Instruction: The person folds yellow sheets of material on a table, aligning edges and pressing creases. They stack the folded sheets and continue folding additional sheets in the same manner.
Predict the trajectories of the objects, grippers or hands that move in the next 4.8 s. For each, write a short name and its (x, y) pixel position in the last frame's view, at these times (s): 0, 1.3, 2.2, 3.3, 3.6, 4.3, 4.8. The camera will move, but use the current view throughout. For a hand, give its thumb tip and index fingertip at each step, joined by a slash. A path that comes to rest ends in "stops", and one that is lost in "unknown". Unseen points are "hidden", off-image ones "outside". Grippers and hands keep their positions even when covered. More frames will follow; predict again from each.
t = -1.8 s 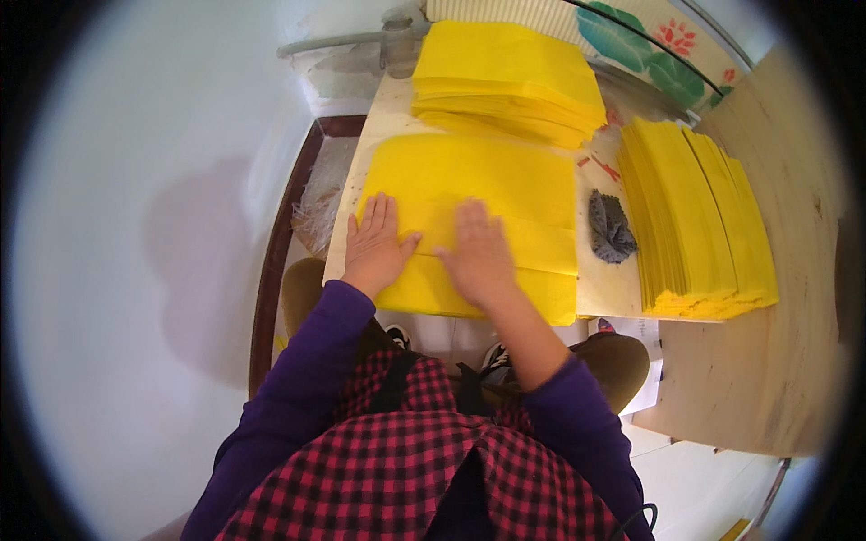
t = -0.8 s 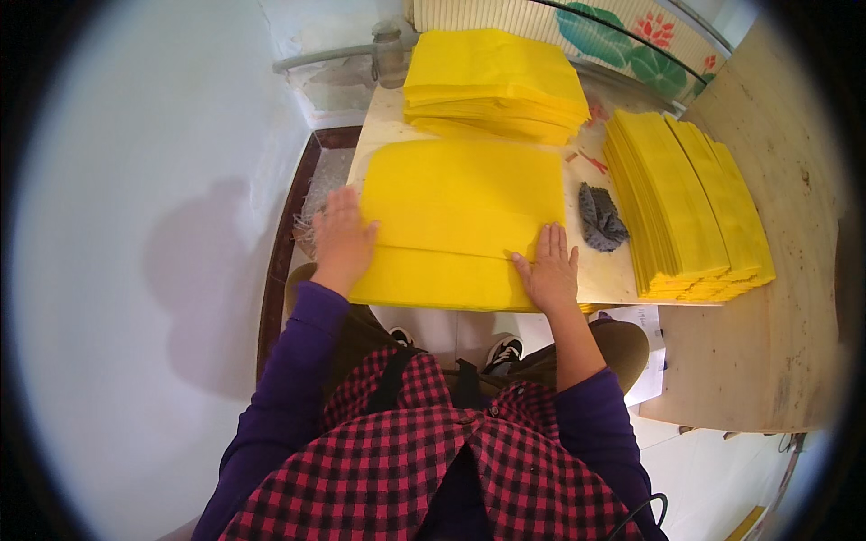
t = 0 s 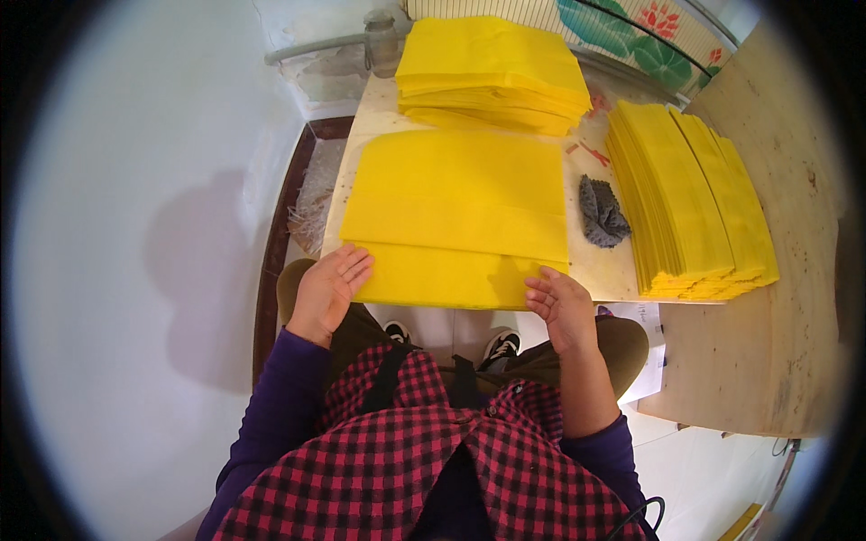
yellow sheet with a thin red seam: (456, 219) (453, 198) (455, 203) (453, 197) (453, 198) (456, 218) (452, 220)
left hand: (337, 250)/(352, 245) (343, 224)/(348, 223) (351, 199)/(357, 203) (359, 167)/(361, 169) (358, 169)/(363, 170) (352, 208)/(353, 203) (352, 204)/(355, 199)
right hand: (555, 270)/(542, 268) (563, 235)/(561, 247) (558, 214)/(563, 227) (559, 181)/(564, 182) (559, 182)/(558, 180) (562, 213)/(564, 208) (564, 215)/(565, 214)

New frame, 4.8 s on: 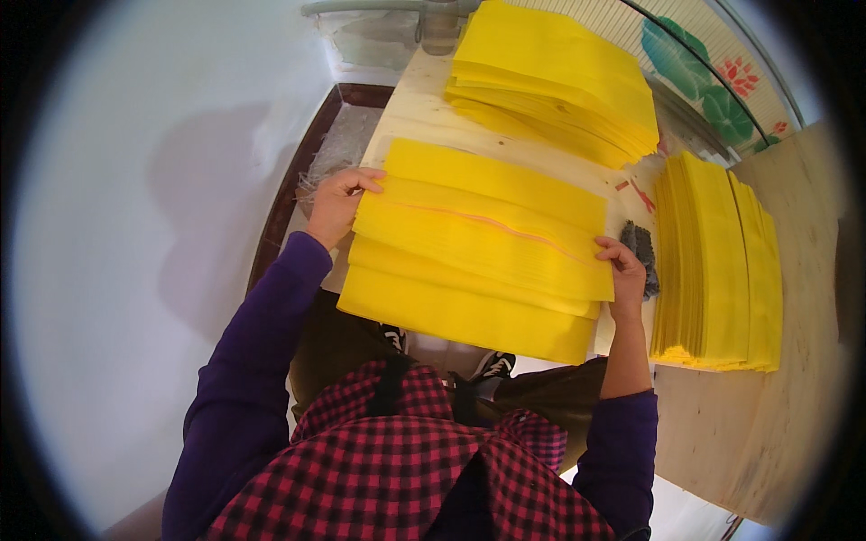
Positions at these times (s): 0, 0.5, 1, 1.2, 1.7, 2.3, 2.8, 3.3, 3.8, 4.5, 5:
left hand: (372, 194)/(377, 191) (372, 190)/(381, 188) (373, 191)/(379, 189) (373, 192)/(378, 189) (370, 190)/(378, 189) (439, 190)/(443, 164) (458, 221)/(457, 189) stops
right hand: (598, 257)/(600, 256) (610, 259)/(604, 259) (579, 214)/(575, 200) (487, 211)/(506, 183) (505, 240)/(540, 211) (506, 238)/(540, 208) (508, 236)/(542, 208) (454, 223)/(490, 189) (541, 251)/(581, 230) (594, 275)/(603, 265) (597, 245)/(599, 249)

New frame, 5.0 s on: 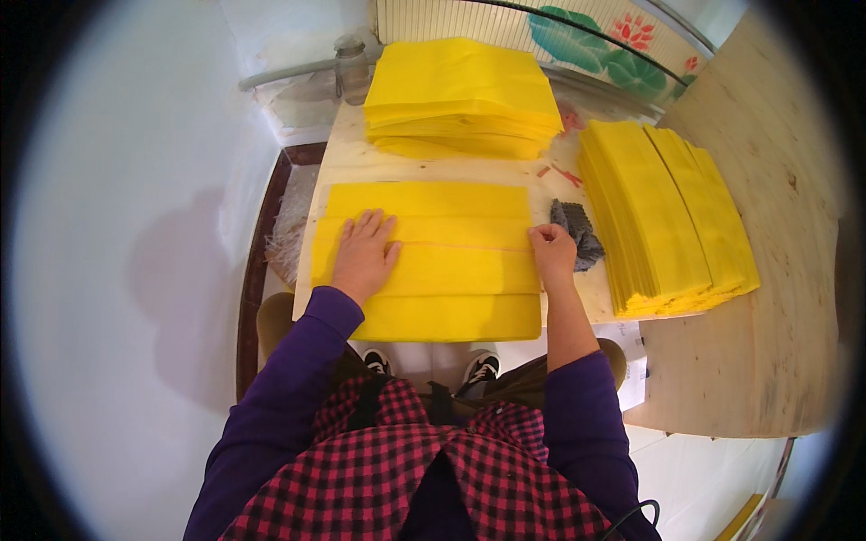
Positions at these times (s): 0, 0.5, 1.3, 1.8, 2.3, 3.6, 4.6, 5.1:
yellow sheet with a thin red seam: (428, 254) (425, 258) (423, 257) (425, 253) (429, 260) (427, 254) (448, 275) (471, 318)
left hand: (395, 245)/(390, 219) (398, 245)/(392, 220) (398, 246)/(391, 220) (400, 242)/(389, 218) (430, 251)/(410, 218) (386, 246)/(358, 215) (400, 326)/(419, 324) (417, 316)/(441, 307)
right hand: (532, 231)/(536, 235) (535, 227)/(539, 232) (432, 252)/(463, 217) (479, 243)/(515, 218) (482, 245)/(518, 219) (510, 231)/(519, 212) (552, 263)/(554, 268) (573, 345)/(575, 341)

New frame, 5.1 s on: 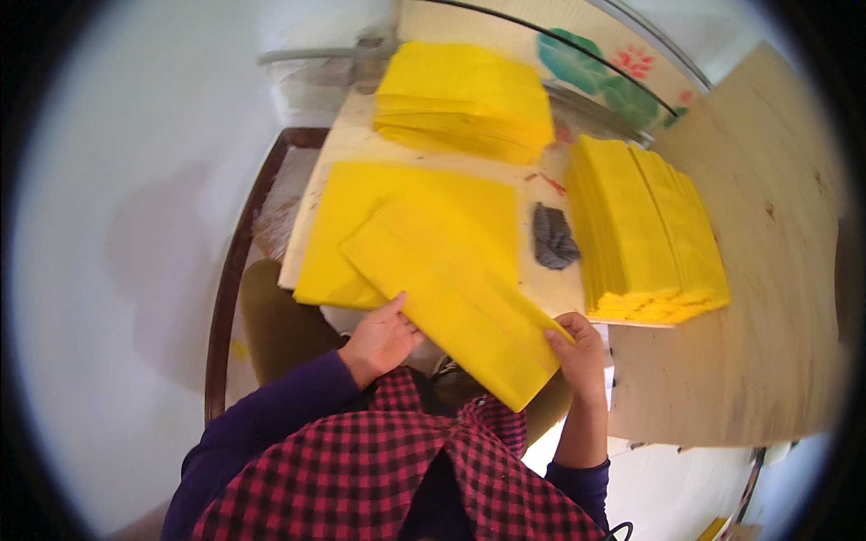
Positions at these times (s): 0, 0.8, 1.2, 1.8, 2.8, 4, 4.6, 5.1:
yellow sheet with a thin red seam: (452, 298) (535, 250) (582, 249) (706, 250) (711, 247) (714, 238) stops
left hand: (402, 291)/(424, 287) (484, 215)/(502, 208) (548, 212)/(561, 206) (696, 216)/(699, 217) (695, 198)/(694, 197) (679, 152)/(678, 128) (467, 97)/(465, 71) (321, 163)/(310, 137)
right hand: (546, 332)/(549, 329) (589, 356)/(591, 345) (605, 373)/(604, 355) (699, 364)/(701, 353) (720, 290)/(719, 293) (728, 307)/(731, 309) (725, 302)/(724, 308) (613, 376)/(596, 370)

